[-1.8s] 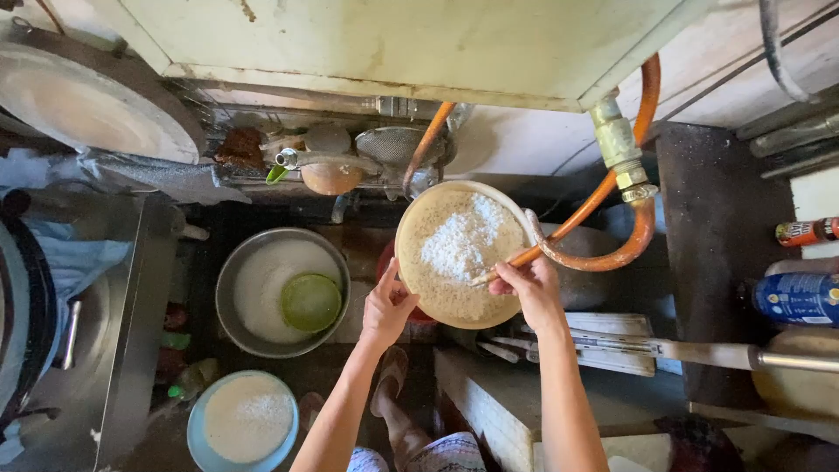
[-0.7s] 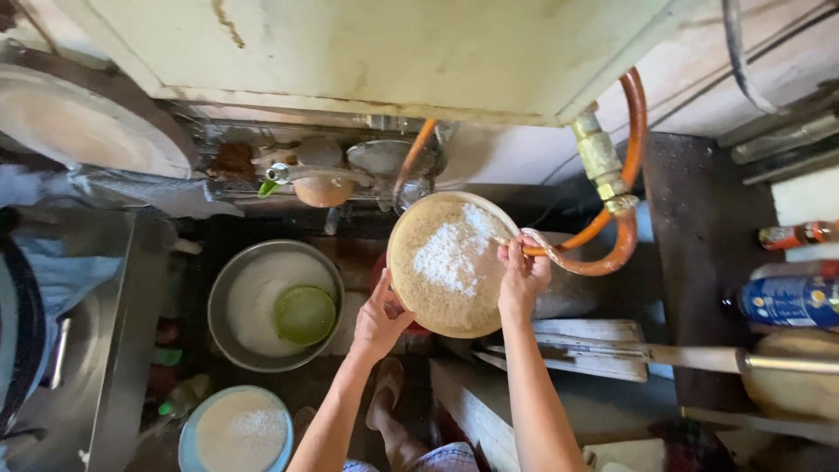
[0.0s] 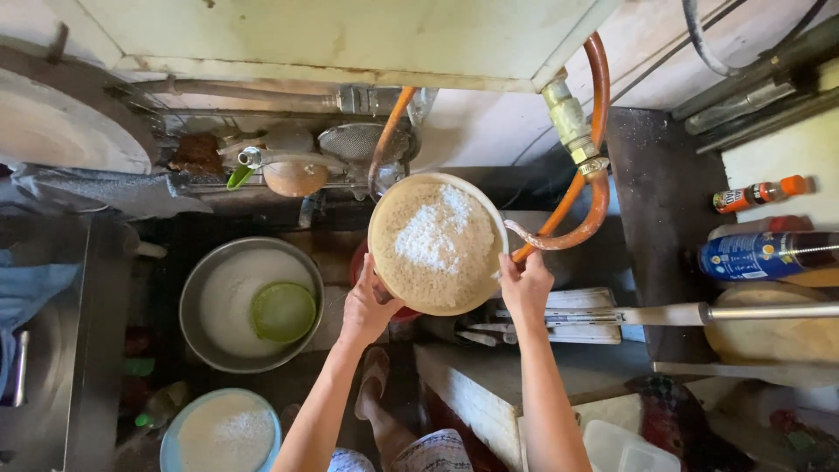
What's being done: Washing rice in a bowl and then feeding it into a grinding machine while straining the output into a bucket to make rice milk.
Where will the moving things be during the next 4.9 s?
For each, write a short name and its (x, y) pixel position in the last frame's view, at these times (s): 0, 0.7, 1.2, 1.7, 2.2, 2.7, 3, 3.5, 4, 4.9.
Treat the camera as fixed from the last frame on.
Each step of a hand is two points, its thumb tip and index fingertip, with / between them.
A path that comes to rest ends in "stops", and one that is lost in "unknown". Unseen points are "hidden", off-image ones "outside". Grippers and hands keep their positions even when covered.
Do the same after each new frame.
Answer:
thin orange water hose with nozzle: (572, 194) (577, 200) (573, 192) (566, 183) (561, 180) (556, 173) (566, 191) (558, 185) stops
left hand: (400, 303)/(366, 253) (400, 302)/(366, 254) (400, 303)/(367, 253) (399, 304)/(367, 254) (400, 304)/(367, 255) (400, 301)/(366, 253) (399, 303)/(365, 254) (379, 273)/(368, 254) (404, 182)/(384, 199) (409, 296)/(410, 291)
right hand: (502, 256)/(514, 259) (508, 232)/(513, 233) (488, 211)/(496, 213) (467, 220)/(473, 221) (484, 265)/(488, 261) (489, 267)/(486, 261) (507, 250)/(517, 239) (491, 275)/(495, 278) (490, 281)/(498, 281) (483, 276)/(489, 278)

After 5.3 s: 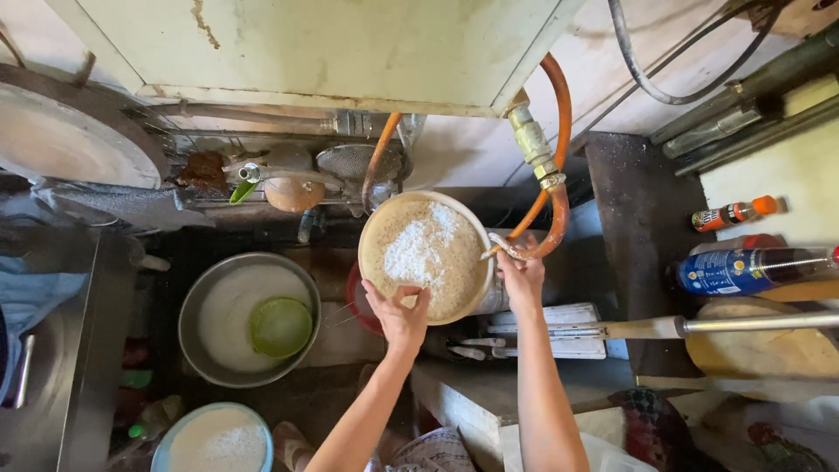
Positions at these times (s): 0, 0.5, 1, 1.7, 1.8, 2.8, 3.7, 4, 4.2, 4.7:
thin orange water hose with nozzle: (540, 203) (541, 210) (544, 216) (546, 211) (548, 211) (545, 203) (557, 217) (553, 212) (552, 210) (548, 201)
left hand: (428, 292)/(421, 294) (435, 282)/(431, 289) (429, 285)/(428, 283) (430, 291)/(420, 281) (430, 293)/(421, 281) (419, 298)/(419, 294) (409, 325)/(388, 284) (409, 321)/(391, 286) (405, 320)/(390, 284) (409, 321)/(398, 297)
right hand: (494, 248)/(518, 238) (485, 268)/(489, 265) (454, 285)/(463, 278) (469, 261)/(463, 279) (466, 267)/(470, 273) (459, 280)/(457, 277) (503, 264)/(510, 264) (493, 251)/(510, 249) (489, 241)/(494, 238) (479, 228)/(488, 225)

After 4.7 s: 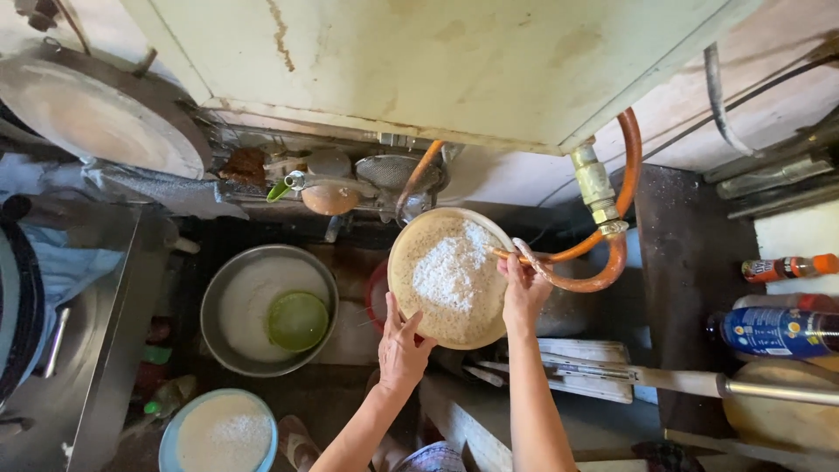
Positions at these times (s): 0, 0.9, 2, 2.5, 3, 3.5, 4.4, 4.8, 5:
thin orange water hose with nozzle: (594, 239) (581, 223) (576, 227) (585, 231) (585, 231) (585, 231) (583, 233) stops
left hand: (431, 341)/(422, 315) (434, 340)/(423, 321) (440, 345)/(422, 337) (442, 347)/(421, 335) (431, 336)/(421, 320) (422, 335)/(421, 326) (425, 335)/(389, 297) (411, 322)/(385, 296) (404, 309)/(387, 283)
right hand: (514, 255)/(524, 252) (496, 271)/(500, 262) (515, 298)/(514, 287) (447, 325)/(437, 319) (400, 349)/(395, 354) (488, 299)/(489, 290) (544, 277)/(564, 270) (527, 299)/(540, 294) (514, 296)/(524, 297)

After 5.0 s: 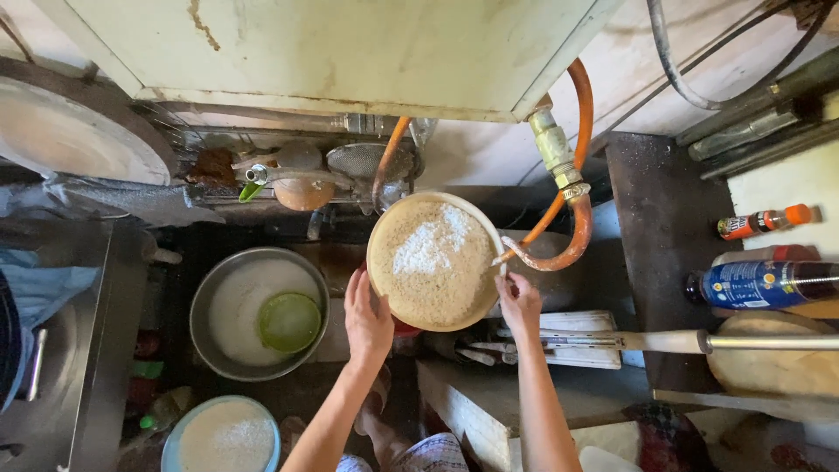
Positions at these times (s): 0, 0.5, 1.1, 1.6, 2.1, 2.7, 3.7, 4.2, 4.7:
left hand: (384, 298)/(365, 273) (418, 222)/(423, 216) (422, 263)/(433, 242) (431, 274)/(436, 271) (438, 268)/(449, 261) (432, 258)/(437, 262) (441, 266)/(461, 256) (452, 277)/(464, 274) (439, 271)/(445, 267)

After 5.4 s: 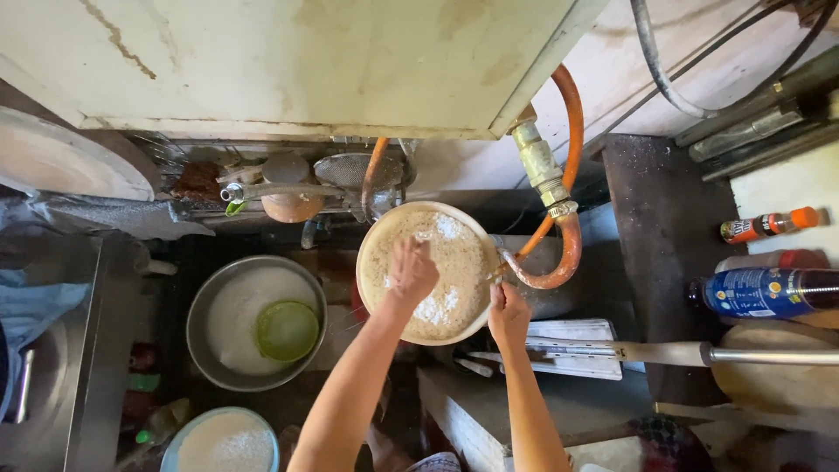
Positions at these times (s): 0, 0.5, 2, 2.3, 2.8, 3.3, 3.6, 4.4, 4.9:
left hand: (430, 259)/(429, 243) (412, 277)/(426, 270) (465, 282)/(464, 265) (407, 251)/(396, 235) (458, 261)/(458, 256) (452, 287)/(461, 280) (446, 294)/(456, 282) (432, 301)/(443, 276) (437, 305)/(451, 290)
right hand: (495, 286)/(499, 283) (494, 286)/(501, 284) (498, 288)/(503, 285) (498, 290)/(499, 285) (498, 287)/(500, 284) (498, 290)/(505, 283) (498, 290)/(500, 286) (495, 260)/(520, 241) (491, 281)/(499, 280)

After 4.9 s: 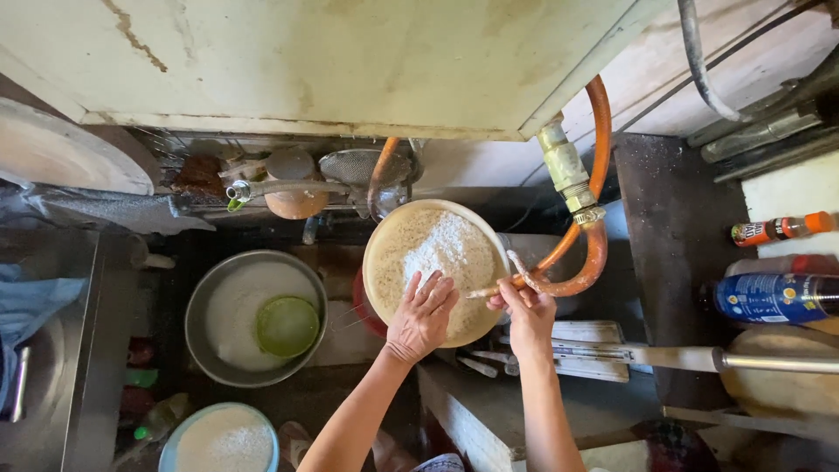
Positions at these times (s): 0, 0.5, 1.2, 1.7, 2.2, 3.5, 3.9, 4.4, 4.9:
thin orange water hose with nozzle: (572, 235) (578, 238) (573, 233) (573, 230) (578, 235) (591, 244) (578, 226) (573, 200) (564, 194)
left hand: (445, 306)/(460, 292) (443, 307)/(462, 291) (441, 309)/(445, 272) (439, 308)/(458, 278) (433, 303)/(456, 291) (429, 303)/(453, 295) (430, 301)/(450, 295) (437, 306)/(449, 297) (433, 307)/(444, 300)
right hand: (501, 282)/(509, 281) (495, 281)/(498, 277) (490, 290)/(498, 282) (489, 295)/(496, 289) (493, 288)/(502, 282) (512, 277)/(520, 275) (489, 238)/(506, 243) (466, 252)/(491, 225) (465, 276)/(477, 266)

